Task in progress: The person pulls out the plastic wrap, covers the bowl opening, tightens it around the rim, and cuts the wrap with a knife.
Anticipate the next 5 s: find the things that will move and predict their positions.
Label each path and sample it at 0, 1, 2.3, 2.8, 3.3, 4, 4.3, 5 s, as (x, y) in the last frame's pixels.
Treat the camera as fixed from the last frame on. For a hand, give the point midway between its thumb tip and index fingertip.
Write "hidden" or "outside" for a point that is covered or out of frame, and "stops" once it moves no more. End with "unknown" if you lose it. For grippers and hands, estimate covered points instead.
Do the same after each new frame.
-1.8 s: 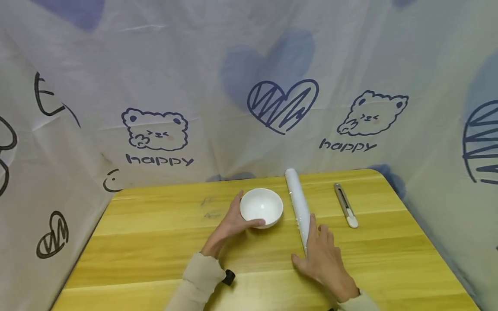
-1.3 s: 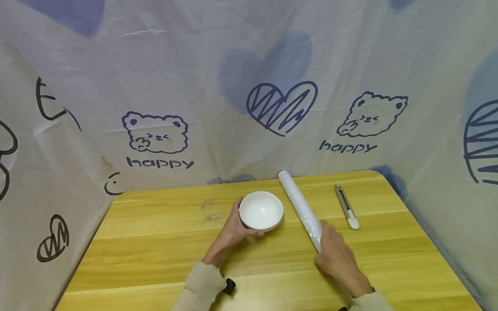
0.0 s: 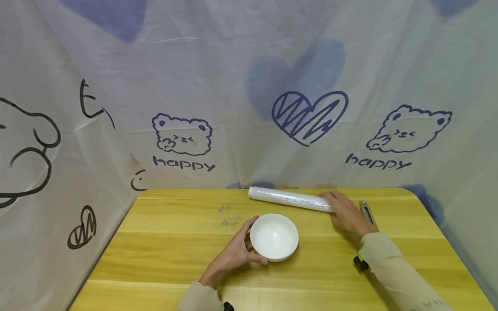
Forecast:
white bowl: (274, 238) (288, 221) stops
roll of plastic wrap: (293, 200) (279, 195) (282, 196) (281, 195) (282, 194) (282, 191) (284, 190) (283, 186)
left hand: (260, 233) (270, 213) (246, 191) (242, 184) (242, 177) (241, 166) (240, 161) (239, 148)
right hand: (320, 200) (309, 193) (309, 192) (310, 185) (312, 177) (315, 165) (316, 160) (319, 146)

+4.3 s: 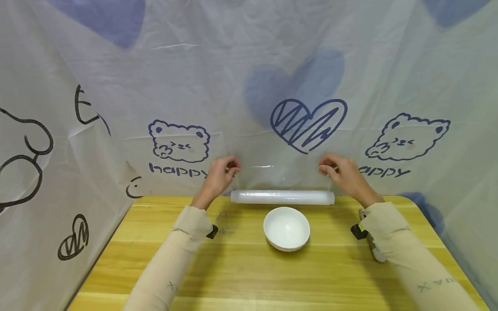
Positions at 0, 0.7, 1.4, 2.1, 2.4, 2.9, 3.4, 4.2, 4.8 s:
roll of plastic wrap: (282, 197) (282, 193) (282, 198) (281, 204) (281, 206) (281, 209) stops
left hand: (238, 168) (237, 154) (238, 152) (236, 152) (236, 152) (234, 169) (230, 205) (235, 261) (237, 268)
right hand: (315, 166) (318, 153) (320, 150) (320, 149) (320, 149) (327, 172) (332, 211) (332, 264) (334, 273)

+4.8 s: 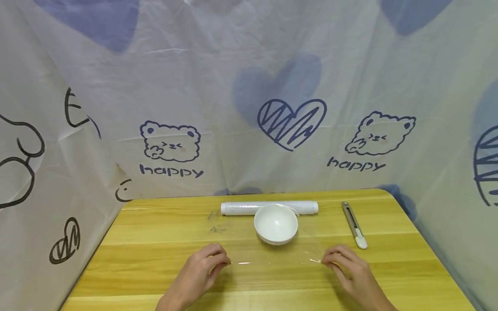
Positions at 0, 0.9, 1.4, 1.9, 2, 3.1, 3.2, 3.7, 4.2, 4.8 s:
left hand: (228, 259) (232, 264) (235, 264) (232, 251) (233, 247) (242, 225) (243, 224) (250, 222) stops
right hand: (319, 258) (314, 264) (309, 262) (309, 250) (309, 246) (300, 223) (298, 223) (295, 219) (289, 218) (288, 221)

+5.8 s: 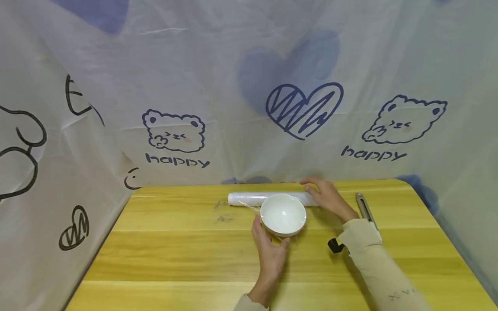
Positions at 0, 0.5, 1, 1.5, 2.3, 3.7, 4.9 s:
white bowl: (283, 215) (281, 216) (277, 218) (272, 219) (268, 222) stops
roll of plastic wrap: (275, 197) (275, 198) (282, 201) (294, 213) (294, 223) stops
left hand: (270, 222) (271, 222) (266, 221) (257, 221) (243, 207) (245, 204) (256, 217)
right hand: (299, 183) (297, 192) (300, 203) (302, 218) (295, 226) (294, 221) (288, 216)

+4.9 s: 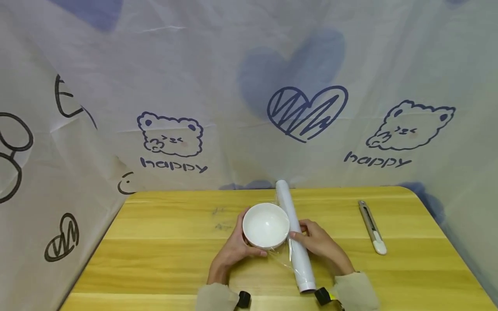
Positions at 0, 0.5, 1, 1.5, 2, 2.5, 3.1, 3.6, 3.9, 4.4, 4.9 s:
roll of plastic wrap: (294, 232) (296, 228) (301, 224) (306, 222) (309, 224) (312, 229) (315, 230) (318, 232) (318, 231) (319, 232) (321, 234)
right hand: (289, 224) (293, 220) (296, 216) (297, 213) (304, 210) (307, 214) (308, 217) (311, 217) (311, 218) (315, 220) (317, 220)

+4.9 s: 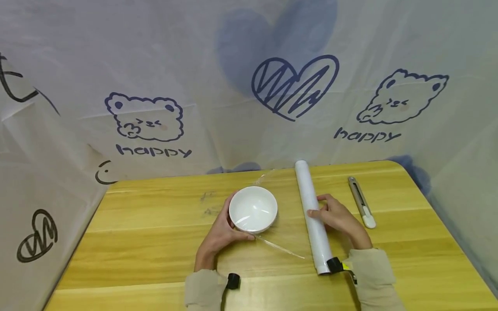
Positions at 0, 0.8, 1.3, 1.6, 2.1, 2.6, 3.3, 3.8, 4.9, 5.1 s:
gray and white utility knife: (361, 202) (361, 202) (361, 202) (361, 202) (361, 202) (366, 196) (345, 198) (342, 196) (349, 191) (349, 190)
right hand: (308, 202) (310, 200) (354, 191) (356, 197) (359, 202) (355, 196) (341, 201) (342, 203) (350, 203) (349, 201)

